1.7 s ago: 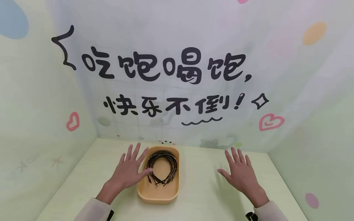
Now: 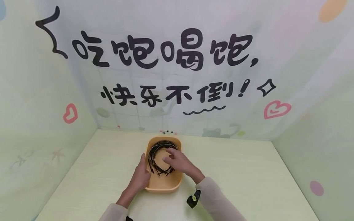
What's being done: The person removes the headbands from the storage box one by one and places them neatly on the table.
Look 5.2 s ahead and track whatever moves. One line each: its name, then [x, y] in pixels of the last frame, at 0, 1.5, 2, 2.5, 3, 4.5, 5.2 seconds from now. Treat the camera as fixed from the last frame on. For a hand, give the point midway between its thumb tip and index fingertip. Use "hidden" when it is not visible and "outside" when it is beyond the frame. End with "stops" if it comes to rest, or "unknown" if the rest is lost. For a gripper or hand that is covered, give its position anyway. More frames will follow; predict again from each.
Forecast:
black toothed headband: hidden hidden [161, 162] [162, 166] [162, 166] [172, 157] [189, 151]
right hand: [160, 153] [160, 153] [161, 152] [158, 156] [161, 157] [179, 148] [193, 145]

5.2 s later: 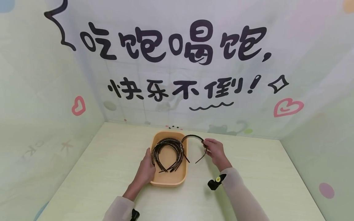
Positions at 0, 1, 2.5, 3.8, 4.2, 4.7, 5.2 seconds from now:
right hand: [199, 141] [205, 144] [195, 141] [168, 141] [170, 140] [170, 142] [174, 139]

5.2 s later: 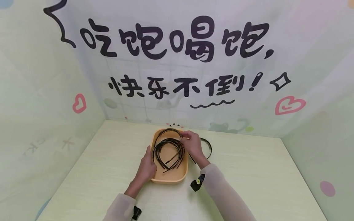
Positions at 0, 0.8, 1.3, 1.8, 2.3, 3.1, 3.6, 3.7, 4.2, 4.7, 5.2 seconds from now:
black toothed headband: [169, 144] [171, 139] [170, 138] [168, 138] [171, 133] [183, 144] [192, 154] [193, 156] [198, 163] [202, 168] [202, 174]
right hand: [175, 136] [181, 134] [180, 134] [178, 134] [182, 132] [194, 138] [199, 149] [200, 151] [206, 156] [210, 161] [210, 165]

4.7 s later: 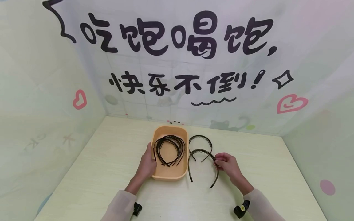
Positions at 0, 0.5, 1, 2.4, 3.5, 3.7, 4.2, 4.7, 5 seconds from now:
black toothed headband: [202, 165] [202, 171] [202, 174] [201, 178] stops
right hand: [210, 158] [211, 162] [210, 165] [209, 168] [176, 144] [171, 144] [166, 145] stops

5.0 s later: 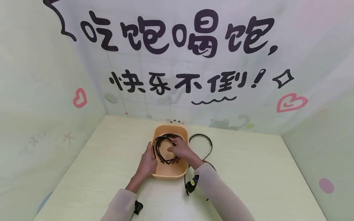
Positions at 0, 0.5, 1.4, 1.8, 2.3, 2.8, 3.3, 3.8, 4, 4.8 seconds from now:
black toothed headband: [165, 149] [164, 148] [164, 142] [164, 139] [165, 138] [175, 137] [189, 138] [199, 139] [203, 140] [212, 144]
right hand: [165, 145] [164, 145] [169, 136] [170, 136] [172, 135] [184, 135] [196, 136] [206, 137] [210, 138] [219, 142]

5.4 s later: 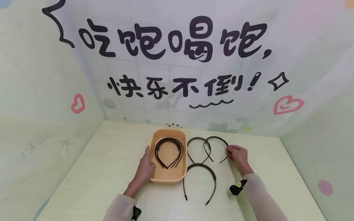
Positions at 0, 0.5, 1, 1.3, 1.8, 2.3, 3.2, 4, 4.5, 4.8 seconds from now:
black toothed headband: [217, 148] [221, 148] [224, 149] stops
right hand: [223, 147] [226, 147] [229, 148] [230, 147] [230, 148] [230, 148] [231, 148] [214, 141] [191, 142] [180, 141]

